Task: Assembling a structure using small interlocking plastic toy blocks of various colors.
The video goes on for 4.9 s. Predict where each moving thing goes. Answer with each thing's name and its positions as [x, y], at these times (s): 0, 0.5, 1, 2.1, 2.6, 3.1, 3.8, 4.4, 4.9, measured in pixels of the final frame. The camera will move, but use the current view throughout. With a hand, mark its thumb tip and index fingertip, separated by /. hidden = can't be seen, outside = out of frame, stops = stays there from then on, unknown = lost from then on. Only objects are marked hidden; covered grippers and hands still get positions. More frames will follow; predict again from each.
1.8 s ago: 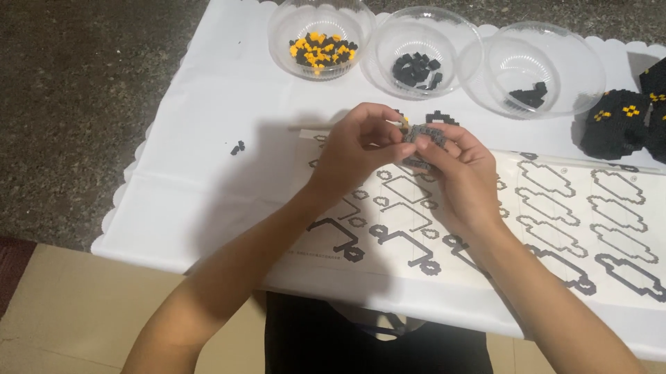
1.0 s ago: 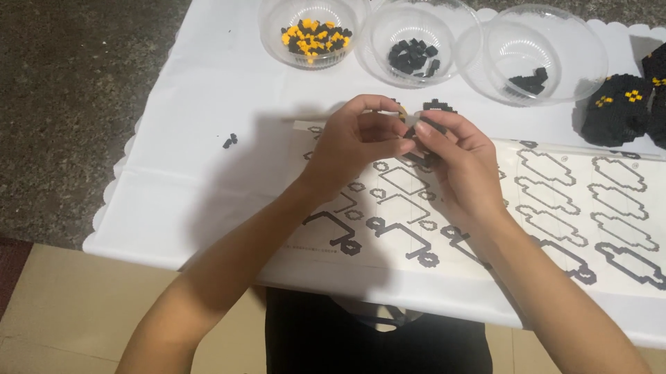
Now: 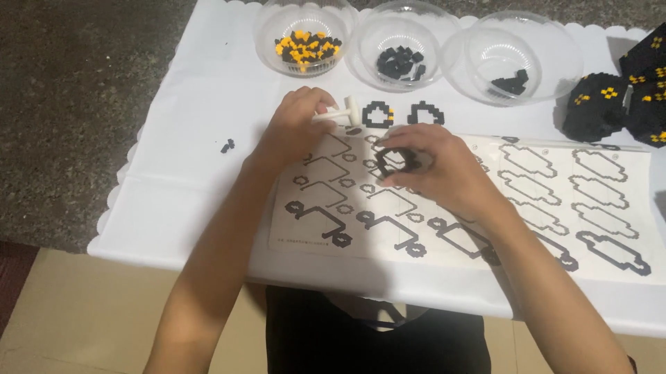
black ring-shaped block assembly: [396, 161] [389, 175] [386, 177] [389, 177] [389, 176] [384, 180] [385, 188] stops
small white plastic mallet: [333, 115] [352, 168] [358, 168] [363, 179] [368, 167] [339, 164] [316, 181] stops
left hand: [340, 111]/[330, 106] [335, 175]/[347, 163] [345, 183]/[355, 170] [349, 187]/[359, 183] [351, 190]/[368, 171] [334, 173]/[342, 165] [236, 141]/[242, 136] [412, 32]/[420, 10] [300, 49]/[307, 38]
right hand: [384, 181]/[382, 143] [384, 198]/[372, 157] [384, 201]/[372, 159] [387, 200]/[375, 158] [387, 198]/[374, 156] [389, 204]/[372, 161] [392, 188]/[377, 154] [393, 175]/[382, 154] [387, 196]/[381, 164]

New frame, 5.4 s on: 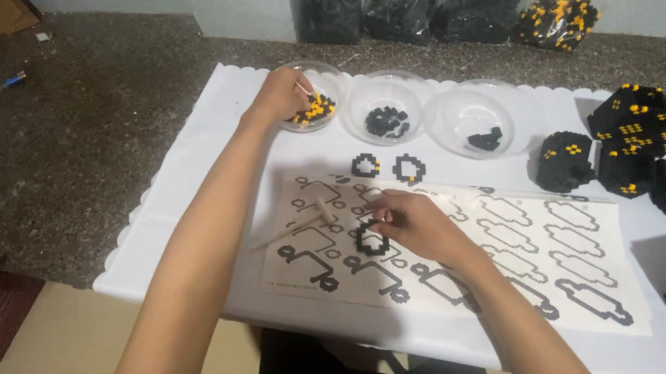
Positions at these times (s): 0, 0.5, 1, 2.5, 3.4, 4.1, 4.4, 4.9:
black ring-shaped block assembly: [373, 238] [371, 224] [371, 229] [406, 154] [406, 154] [408, 156] [407, 160] [404, 162]
left hand: [305, 108]/[309, 92] [293, 104]/[315, 97] [301, 101]/[318, 102] [367, 154]/[374, 137] [364, 150]/[363, 141] [352, 145]/[357, 135] [352, 144]/[357, 135] [365, 149]/[367, 139]
right hand: [374, 230]/[368, 210] [383, 203]/[372, 199] [383, 217]/[368, 196] [408, 172]/[410, 149] [420, 161]/[406, 154] [421, 160]/[406, 156] [412, 165]/[405, 159] [401, 169]/[400, 159]

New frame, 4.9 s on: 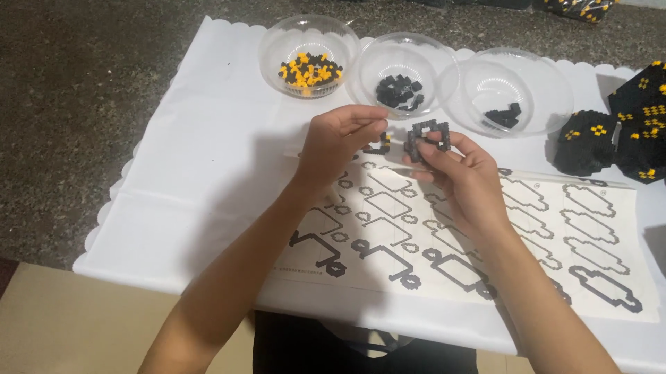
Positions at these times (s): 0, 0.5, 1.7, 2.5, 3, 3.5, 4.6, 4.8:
left hand: [386, 123]/[387, 112] [391, 138]/[392, 117] [393, 145]/[395, 125] [392, 140]/[389, 121] [396, 144]/[394, 123] stops

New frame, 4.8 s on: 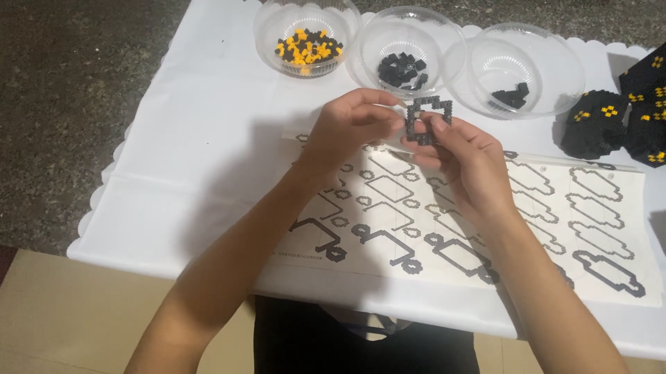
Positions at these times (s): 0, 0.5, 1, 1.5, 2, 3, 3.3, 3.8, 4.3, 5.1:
black ring-shaped block assembly: [428, 119] [428, 120] [427, 121] [425, 121] [429, 120] [428, 122] [431, 120] [430, 123] [430, 122] [414, 127]
left hand: [398, 126]/[395, 103] [400, 126]/[395, 102] [400, 126]/[394, 104] [403, 126]/[397, 106] [404, 124]/[398, 108] [402, 128]/[399, 112] [407, 126]/[400, 106] [409, 130]/[402, 105] [410, 132]/[403, 102] [396, 137]/[391, 98]
right hand: [436, 122]/[419, 120] [434, 123]/[419, 120] [432, 124]/[419, 121] [429, 126]/[418, 119] [433, 123]/[420, 117] [432, 125]/[420, 117] [438, 119]/[423, 112] [438, 120]/[417, 112] [439, 122]/[419, 115] [421, 129]/[407, 120]

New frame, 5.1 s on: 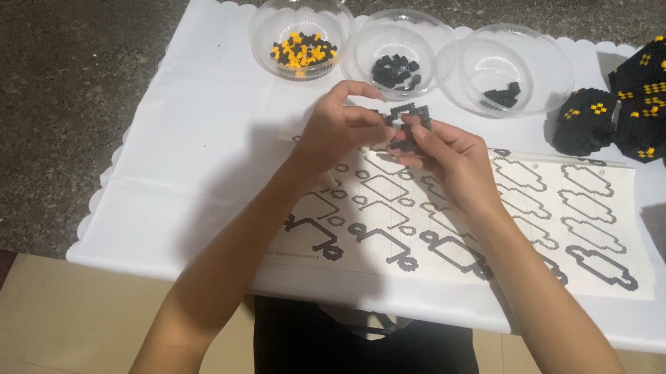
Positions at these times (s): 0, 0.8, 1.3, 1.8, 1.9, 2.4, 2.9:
black ring-shaped block assembly: [407, 127] [391, 182] [389, 188] stops
left hand: [390, 137]/[384, 98] [331, 164]/[336, 160] [384, 177]/[388, 182] [384, 182]/[383, 190] [389, 186]/[388, 193] [381, 178]/[386, 183] [387, 183]/[390, 188]
right hand: [413, 128]/[401, 120] [388, 174]/[381, 167] [388, 171]/[379, 158] [395, 175]/[385, 163] stops

